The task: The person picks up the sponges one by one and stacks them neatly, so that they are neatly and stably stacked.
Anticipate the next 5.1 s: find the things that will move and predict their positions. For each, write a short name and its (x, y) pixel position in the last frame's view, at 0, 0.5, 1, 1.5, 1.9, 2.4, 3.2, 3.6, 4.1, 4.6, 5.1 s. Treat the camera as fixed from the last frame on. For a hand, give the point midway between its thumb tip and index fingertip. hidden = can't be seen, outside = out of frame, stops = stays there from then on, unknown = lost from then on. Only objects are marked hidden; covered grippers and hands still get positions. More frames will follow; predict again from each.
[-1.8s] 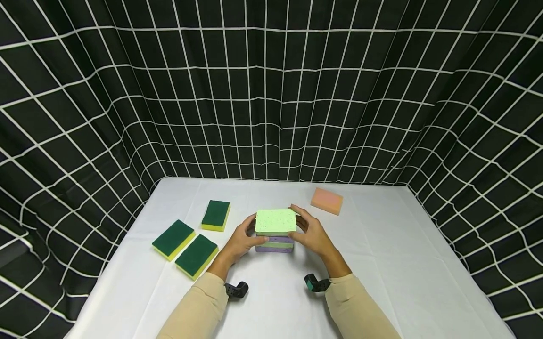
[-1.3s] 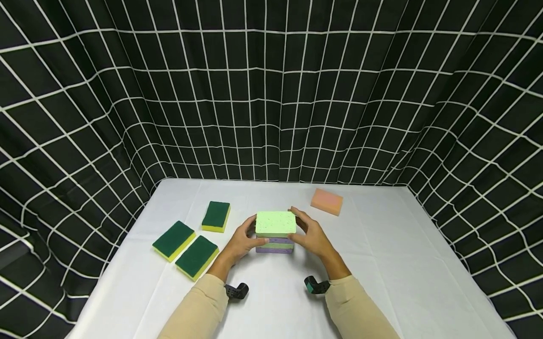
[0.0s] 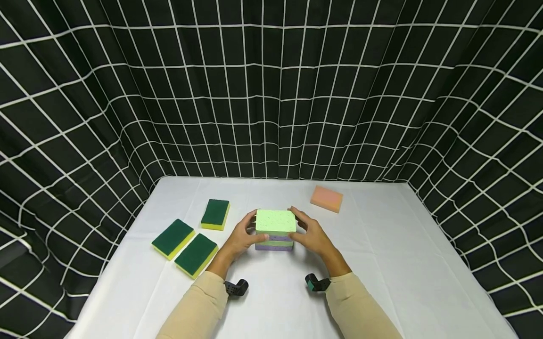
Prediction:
orange-pink sponge: (327, 199) (327, 199) (327, 199) (327, 199) (327, 199) (327, 199) (327, 199) (327, 197) (326, 199) (326, 199) (336, 191)
right hand: (295, 220) (295, 220) (302, 210) (333, 179) (348, 176) (350, 191) (345, 200) (343, 201) (343, 202) (342, 202) (353, 194)

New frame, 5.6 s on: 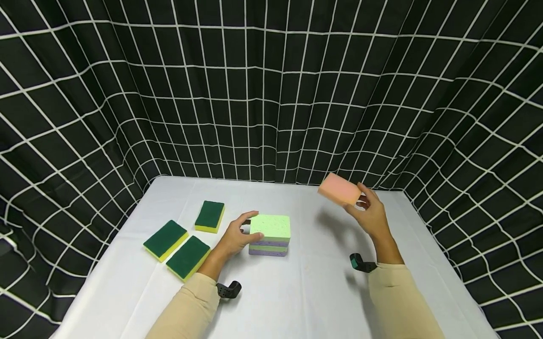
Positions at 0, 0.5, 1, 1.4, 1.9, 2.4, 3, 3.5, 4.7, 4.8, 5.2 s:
orange-pink sponge: (340, 190) (344, 188) (331, 188) (310, 194) (288, 203) (274, 212) (271, 220) stops
right hand: (358, 194) (364, 193) (352, 193) (330, 198) (308, 205) (291, 211) (288, 218) stops

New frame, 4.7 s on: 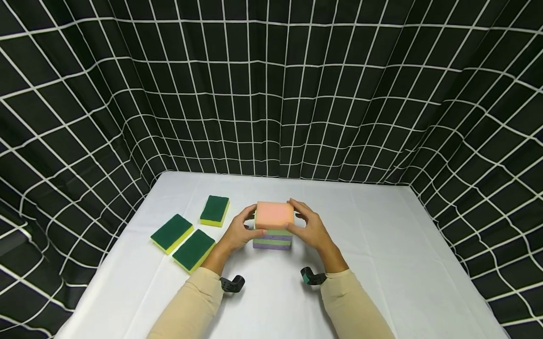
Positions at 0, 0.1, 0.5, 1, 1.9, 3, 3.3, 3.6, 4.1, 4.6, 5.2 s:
green and yellow scouring sponge: (193, 250) (193, 250) (193, 250) (193, 250) (193, 250) (193, 250) (193, 250) (193, 250) (195, 250) (194, 249) (191, 237)
left hand: (268, 217) (268, 217) (268, 217) (263, 217) (202, 211) (176, 248) (182, 250) (187, 254) (187, 260) (186, 259) (183, 247)

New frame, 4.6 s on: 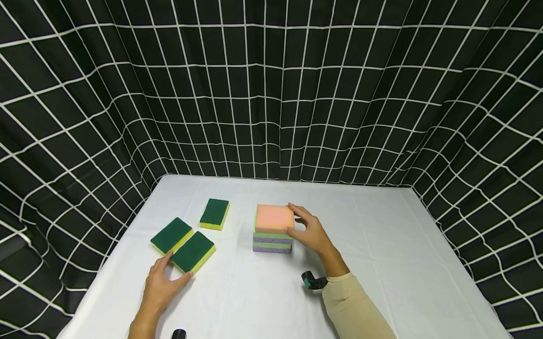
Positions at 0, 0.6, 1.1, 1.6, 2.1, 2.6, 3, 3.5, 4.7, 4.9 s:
green and yellow scouring sponge: (193, 252) (190, 240) (197, 222) (219, 207) (239, 202) (261, 203) (270, 207) (274, 210) stops
left hand: (185, 263) (182, 250) (188, 230) (208, 212) (229, 204) (249, 203) (259, 205) (264, 208) stops

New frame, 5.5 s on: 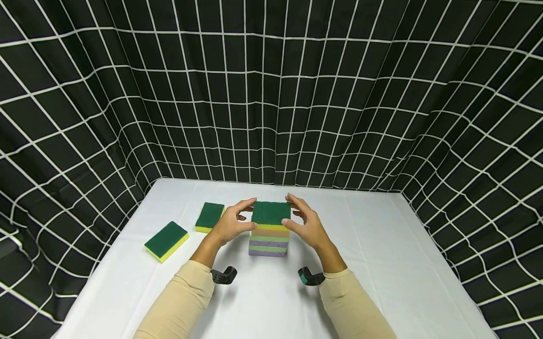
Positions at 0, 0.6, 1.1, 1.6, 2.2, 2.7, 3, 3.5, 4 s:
left hand: (261, 212) (261, 212) (260, 212) (246, 200) (201, 187) (169, 194) (156, 204) (154, 220) (164, 237)

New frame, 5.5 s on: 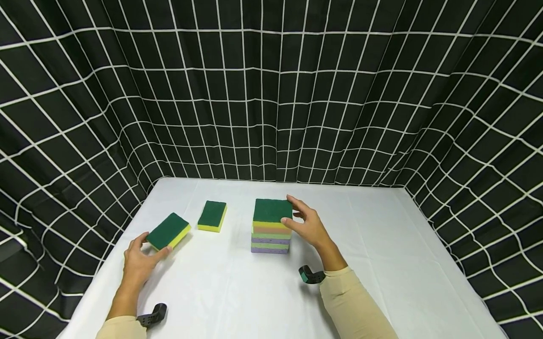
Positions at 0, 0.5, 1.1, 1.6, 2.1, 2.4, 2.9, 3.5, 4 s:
green and yellow scouring sponge: (168, 233) (173, 215) (196, 200) (232, 195) (255, 197) (263, 198) (272, 201) (273, 206) (273, 206)
left hand: (162, 240) (166, 222) (188, 205) (223, 197) (245, 198) (254, 197) (263, 199) stops

